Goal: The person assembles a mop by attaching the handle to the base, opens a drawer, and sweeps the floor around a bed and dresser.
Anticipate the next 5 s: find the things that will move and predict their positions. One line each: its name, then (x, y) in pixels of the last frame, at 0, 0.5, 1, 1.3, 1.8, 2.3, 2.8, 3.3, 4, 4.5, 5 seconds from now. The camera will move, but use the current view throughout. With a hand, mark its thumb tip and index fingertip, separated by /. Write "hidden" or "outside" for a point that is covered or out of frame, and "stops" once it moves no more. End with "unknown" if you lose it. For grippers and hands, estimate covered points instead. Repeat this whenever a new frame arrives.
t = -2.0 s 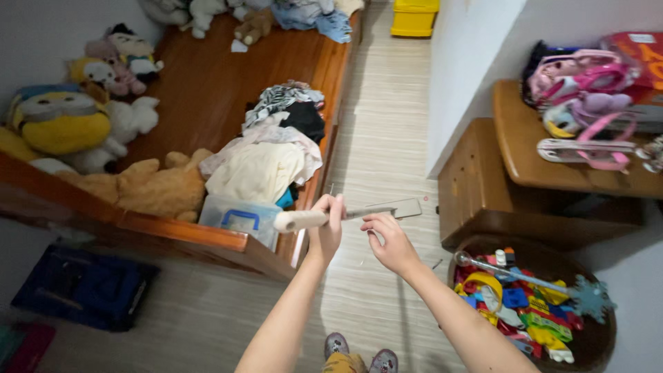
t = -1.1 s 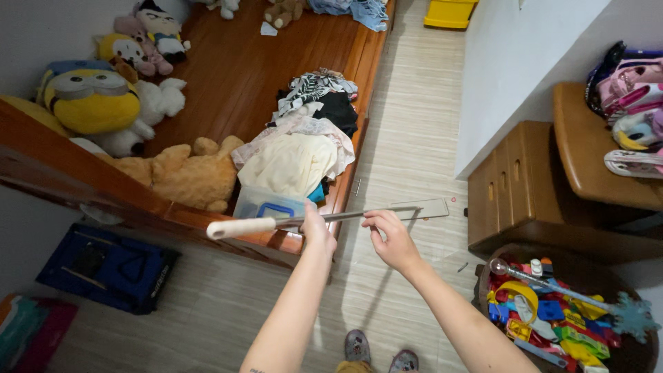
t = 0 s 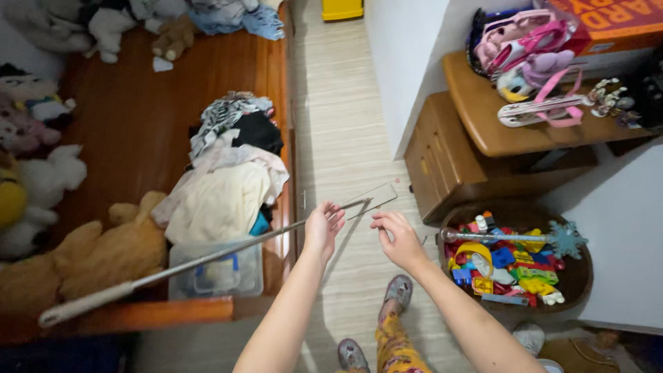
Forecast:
left hand: (325, 202)/(332, 204) (352, 178)/(359, 180) (381, 158)/(387, 159) (388, 151)/(392, 153) (390, 143)/(394, 146) (405, 153)/(409, 157) (436, 159)/(441, 163) (437, 170)/(442, 175) (441, 184)/(441, 188) (446, 197)/(447, 197) (437, 198)/(440, 196)
right hand: (381, 229)/(375, 226) (422, 195)/(416, 191) (454, 154)/(447, 151) (453, 154)/(447, 152) (440, 161)/(435, 156) (446, 172)/(442, 169) (464, 176)/(460, 173) (462, 196)/(457, 194) (447, 204)/(444, 203) (444, 205)/(441, 199) (437, 213)/(439, 207)

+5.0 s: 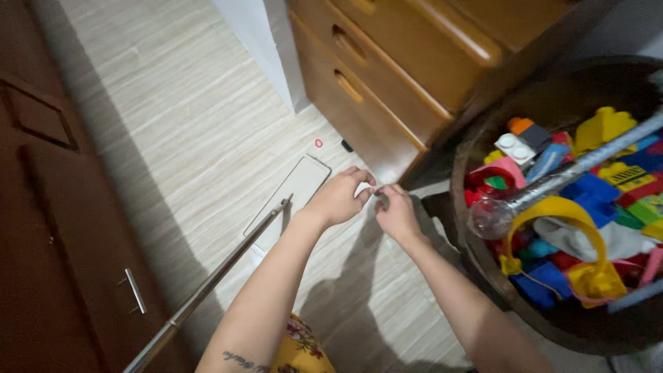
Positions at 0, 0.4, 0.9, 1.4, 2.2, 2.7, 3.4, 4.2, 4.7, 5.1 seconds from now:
small gray pen: hidden hidden (416, 219) (385, 201) (331, 144) (329, 147) (334, 144) (356, 164) (471, 103) (510, 66)
small red hair tie: (318, 143) (318, 143) (318, 143) (318, 143) (318, 143) (310, 112) (305, 109) (331, 143) outside outside
wooden drawer with recessed handle: (399, 26) (399, 26) (399, 26) (399, 26) (399, 26) (399, 26) (399, 26) (399, 26) (399, 26) outside
left hand: (368, 193)/(371, 184) (355, 185)/(359, 181) (338, 185)/(341, 180) (326, 183)/(329, 179) (315, 180)/(318, 169) (311, 177)/(313, 170) (316, 159)/(315, 155) (333, 143)/(351, 150) (400, 47)/(392, 46) (437, 13)/(388, 29)
right hand: (379, 202)/(378, 192) (382, 211)/(397, 206) (405, 224)/(419, 220) (387, 208)/(390, 206) (343, 145)/(334, 128) (341, 150)/(331, 132) (336, 148)/(331, 135) (354, 169)/(346, 150) (476, 110)/(478, 86) (504, 76)/(507, 54)

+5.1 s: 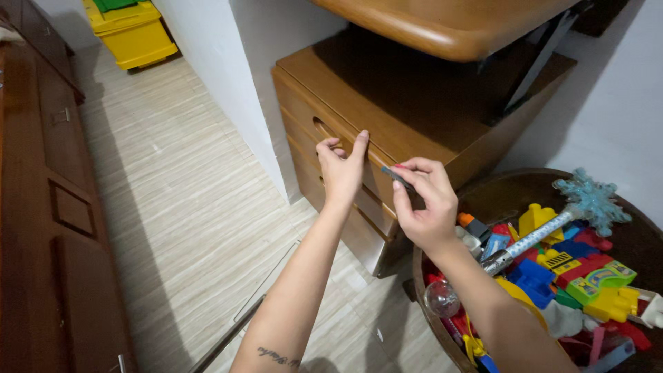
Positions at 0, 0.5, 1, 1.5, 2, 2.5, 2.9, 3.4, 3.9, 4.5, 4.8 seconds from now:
small gray pen: (396, 176) (396, 175) (339, 169) (315, 195) hidden hidden hidden hidden hidden hidden hidden
small red hair tie: (400, 167) (397, 166) (296, 167) (274, 175) (274, 175) hidden hidden hidden hidden hidden hidden
wooden drawer with recessed handle: (331, 135) (321, 148) (279, 178) (273, 181) (278, 172) (313, 154) (199, 143) stops
left hand: (364, 136)/(335, 142) (341, 148)/(320, 153) (287, 185)/(273, 186) (288, 184)/(276, 185) (306, 166)/(290, 170) (347, 150)/(330, 151) (341, 145)/(328, 148) (310, 152)/(295, 151) (271, 131)/(270, 130) (227, 119)/(231, 118) (168, 134)/(177, 135)
right hand: (398, 182)/(395, 168) (396, 179)/(395, 165) (338, 174)/(336, 160) (327, 183)/(323, 166) (377, 162)/(379, 150) (383, 171)/(387, 161) (378, 164)/(383, 152) (337, 174)/(340, 173) (289, 189)/(290, 185) (223, 162)/(232, 155) (153, 164)/(164, 161)

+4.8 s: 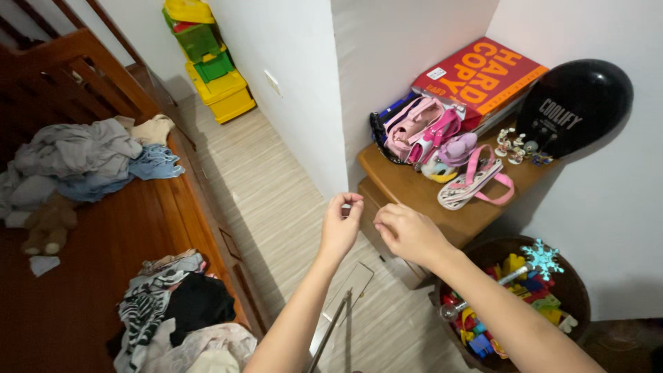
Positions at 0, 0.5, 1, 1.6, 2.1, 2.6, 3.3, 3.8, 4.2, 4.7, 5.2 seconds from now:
flat mop with metal pole and cream grip: (327, 335) (327, 335) (327, 335) (327, 335) (327, 335) (327, 335) outside outside outside outside outside
left hand: (359, 202)/(359, 201) (331, 219)/(330, 213) (338, 220)/(337, 215) (326, 250)/(322, 245) (257, 358)/(253, 355) outside outside outside outside outside outside
right hand: (378, 227)/(379, 225) (353, 240)/(354, 238) (373, 236)/(371, 233) (359, 253)/(355, 251) (285, 338)/(281, 337) outside outside outside outside outside outside

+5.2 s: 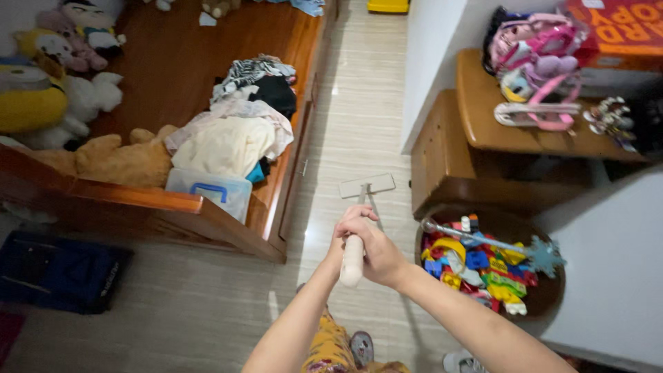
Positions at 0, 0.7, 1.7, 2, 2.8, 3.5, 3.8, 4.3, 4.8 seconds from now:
flat mop with metal pole and cream grip: (362, 207) (370, 236) (328, 293) (315, 315) (304, 318) (302, 292) (311, 262) (314, 229) (315, 237)
left hand: (371, 226)/(373, 219) (384, 244)/(384, 235) (343, 315)/(337, 308) (331, 348)/(326, 342) (316, 355)/(312, 359) (311, 323)/(306, 331) (326, 284)/(322, 292) (329, 254)/(325, 257) (329, 271)/(326, 267)
right hand: (345, 250)/(341, 230) (373, 281)/(369, 265) (307, 363)/(331, 372) outside outside outside (293, 365)/(304, 361) (301, 313)/(313, 308) (289, 309)/(310, 306)

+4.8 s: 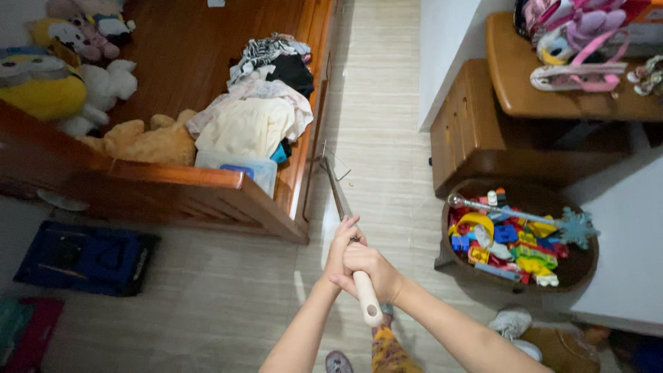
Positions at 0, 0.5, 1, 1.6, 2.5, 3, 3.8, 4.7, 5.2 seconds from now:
flat mop with metal pole and cream grip: (345, 216) (341, 277) (339, 280) (340, 212) (347, 152) (339, 115) (331, 44) (331, 31) (339, 49)
left hand: (365, 246)/(360, 244) (363, 295)/(358, 295) (359, 300)/(354, 305) (355, 246)/(350, 249) (359, 184)/(356, 186) (352, 151)/(349, 153) (336, 79)/(341, 74) (344, 56)/(339, 64) (357, 73)/(349, 74)
right hand: (334, 281)/(354, 277) (329, 353)/(356, 354) (324, 366)/(343, 369) (322, 280)/(335, 282) (334, 197)/(350, 198) (326, 149)/(338, 150) (320, 60)/(325, 68) (310, 40)/(318, 47) (339, 52)/(337, 68)

